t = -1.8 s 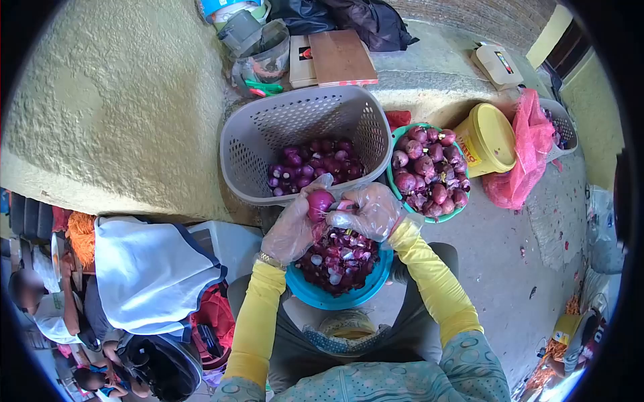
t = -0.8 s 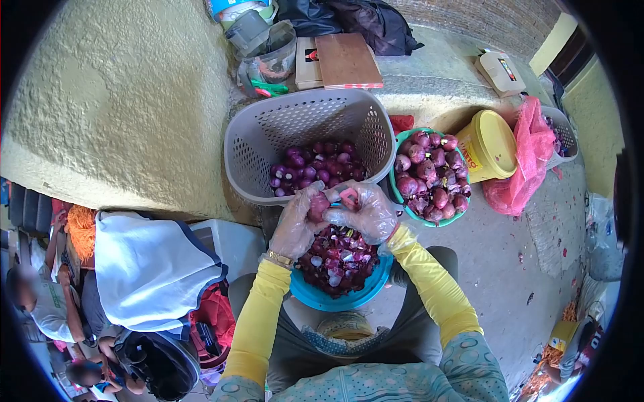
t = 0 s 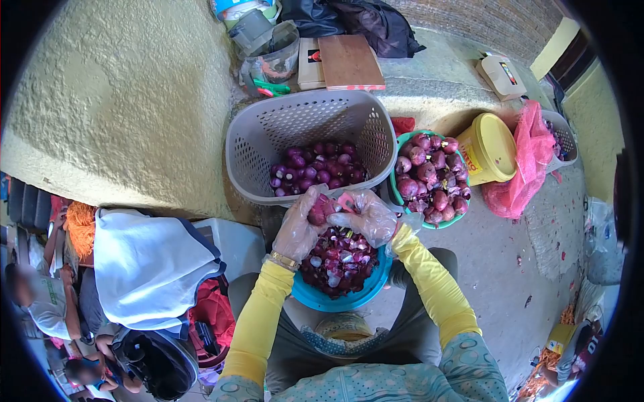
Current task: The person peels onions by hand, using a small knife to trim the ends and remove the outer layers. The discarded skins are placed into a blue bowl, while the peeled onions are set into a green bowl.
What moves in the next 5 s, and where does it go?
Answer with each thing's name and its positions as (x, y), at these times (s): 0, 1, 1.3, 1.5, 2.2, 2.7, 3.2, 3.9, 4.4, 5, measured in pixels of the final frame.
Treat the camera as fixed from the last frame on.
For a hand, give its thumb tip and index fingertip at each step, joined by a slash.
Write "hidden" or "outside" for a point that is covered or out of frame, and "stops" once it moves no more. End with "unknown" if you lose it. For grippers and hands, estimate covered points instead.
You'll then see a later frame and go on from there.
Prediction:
red onion: (321, 209) (316, 209) (316, 214) (314, 215) (297, 199) (318, 210) stops
small pink-handled knife: (345, 202) (355, 197) (354, 197) (351, 201) (333, 222) (341, 205) stops
left hand: (308, 189)/(322, 185) (303, 190)/(319, 185) (315, 201)/(324, 186) (315, 207)/(319, 189) (277, 182)/(298, 177) (303, 185)/(329, 186) (309, 188)/(333, 192) (314, 190)/(336, 195) stops
right hand: (332, 220)/(338, 217) (336, 208)/(336, 203) (337, 205)/(335, 204) (334, 213)/(331, 211) (330, 245)/(332, 230) (329, 230)/(341, 205) (329, 231)/(347, 212) (329, 227)/(341, 214) (330, 229)/(341, 209) (330, 230)/(348, 212)

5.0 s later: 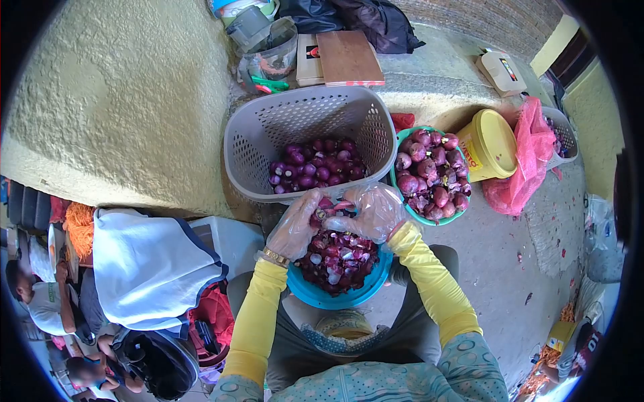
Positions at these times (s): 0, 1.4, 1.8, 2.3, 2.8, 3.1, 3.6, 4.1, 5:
left hand: (315, 191)/(333, 194) (301, 185)/(311, 184) (305, 186)/(317, 186) (311, 187)/(321, 191) (291, 180)/(312, 187) (301, 180)/(323, 190) stops
right hand: (330, 227)/(348, 209) (324, 225)/(343, 207) (331, 231)/(336, 197) (332, 234)/(337, 193) (327, 231)/(340, 201) (327, 228)/(331, 197) (329, 227)/(335, 199) (326, 228)/(340, 207) (325, 226)/(344, 212)

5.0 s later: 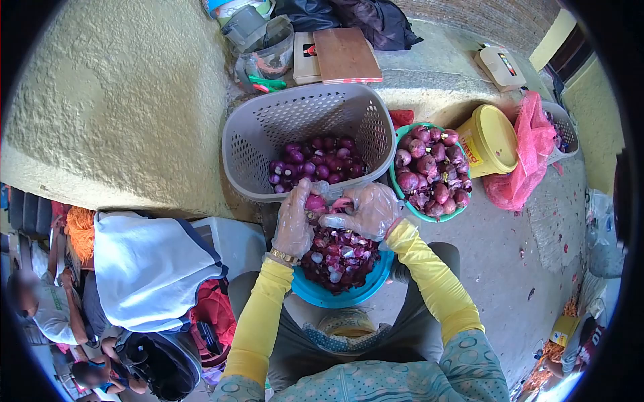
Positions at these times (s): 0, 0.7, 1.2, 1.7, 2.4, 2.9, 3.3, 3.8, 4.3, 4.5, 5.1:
red onion: (314, 206) (316, 206) (314, 209) (312, 207) (319, 207) (319, 207) (317, 191) (311, 191) stops
small pink-handled knife: (338, 203) (337, 206) (338, 212) (339, 209) (336, 207) (336, 215) (350, 188) (349, 197) (348, 178) (337, 192) (333, 199)
left hand: (299, 181)/(320, 192) (305, 184)/(321, 192) (302, 183)/(317, 194) (293, 179)/(319, 190) (308, 184)/(326, 189) (307, 185)/(324, 185) (320, 200)/(320, 171) (311, 198)/(311, 169) (316, 202)/(307, 163) (320, 204)/(304, 163) (325, 206)/(303, 171)
right hand: (324, 225)/(343, 210) (325, 217)/(333, 206) (326, 227)/(338, 216) (331, 234)/(341, 212) (323, 220)/(339, 209) (326, 232)/(339, 221) (340, 193)/(344, 194) (338, 207)/(339, 202) (355, 181)/(342, 186) (347, 192)/(333, 180) (337, 205)/(323, 179)

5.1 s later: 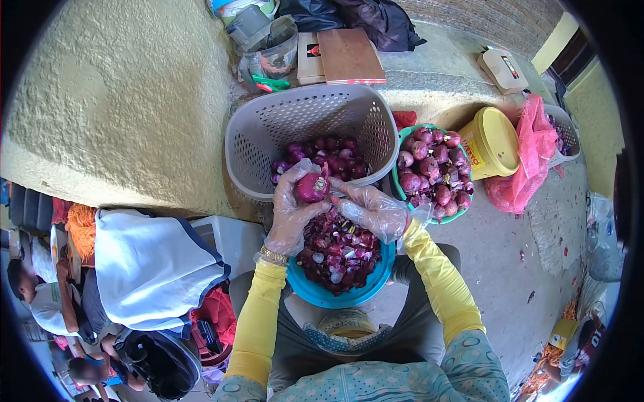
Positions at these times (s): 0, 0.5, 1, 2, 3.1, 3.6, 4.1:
red onion: (311, 188) (312, 187) (315, 187) (321, 191) (323, 187) stops
left hand: (328, 207)/(306, 171) (330, 204)/(306, 171) (329, 208)/(308, 171) (328, 210)/(316, 174) (320, 198)/(315, 168) (316, 190)/(318, 166) (310, 189)/(313, 166)
right hand: (340, 206)/(327, 180) (338, 205)/(327, 181) (338, 207)/(328, 182) (348, 214)/(332, 180) (348, 211)/(337, 179) (344, 209)/(341, 174) (342, 210)/(339, 173)

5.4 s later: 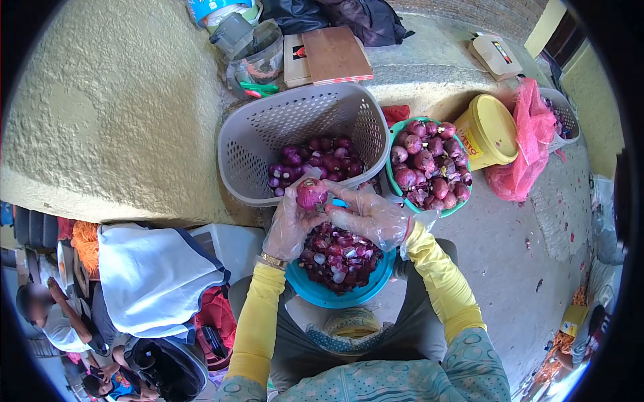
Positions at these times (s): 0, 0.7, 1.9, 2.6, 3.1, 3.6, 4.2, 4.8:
red onion: (311, 195) (311, 206) (311, 210) (304, 200) (301, 195) (306, 198) stops
small pink-handled knife: (329, 208) (329, 215) (329, 220) (339, 215) (333, 201) (335, 201) (338, 205) (341, 198)
left hand: (284, 186)/(314, 176) (289, 186)/(324, 201) (280, 189)/(321, 208) (283, 182)/(319, 194) (274, 182)/(313, 176) (285, 185)/(317, 178) (293, 189)/(320, 179) (288, 185)/(314, 173)
right hand: (332, 219)/(324, 188) (330, 223)/(320, 192) (332, 231)/(316, 194) (342, 221)/(330, 183) (336, 198)/(331, 201) (327, 204)/(327, 202) (321, 211)/(331, 217) (320, 215)/(336, 203)

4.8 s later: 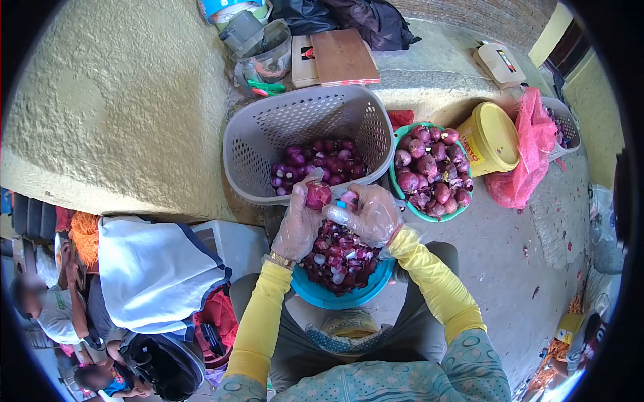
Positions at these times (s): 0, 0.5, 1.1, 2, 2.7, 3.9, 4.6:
red onion: (317, 195) (318, 192) (312, 190) (299, 190) (315, 210) (317, 207) (321, 206)
small pink-handled knife: (347, 198) (335, 195) (336, 193) (342, 234) (338, 207) (343, 200) (340, 206)
left hand: (296, 184)/(321, 173) (310, 189)/(314, 167) (322, 203)/(310, 168) (277, 182)/(301, 164) (296, 189)/(324, 191) (298, 184)/(323, 190) (304, 185)/(330, 192)
right hand: (327, 214)/(342, 203) (331, 198)/(325, 213) (349, 202)/(343, 219) (332, 255)/(349, 240) (325, 222)/(340, 211) (326, 225)/(344, 203) (323, 224)/(344, 212)

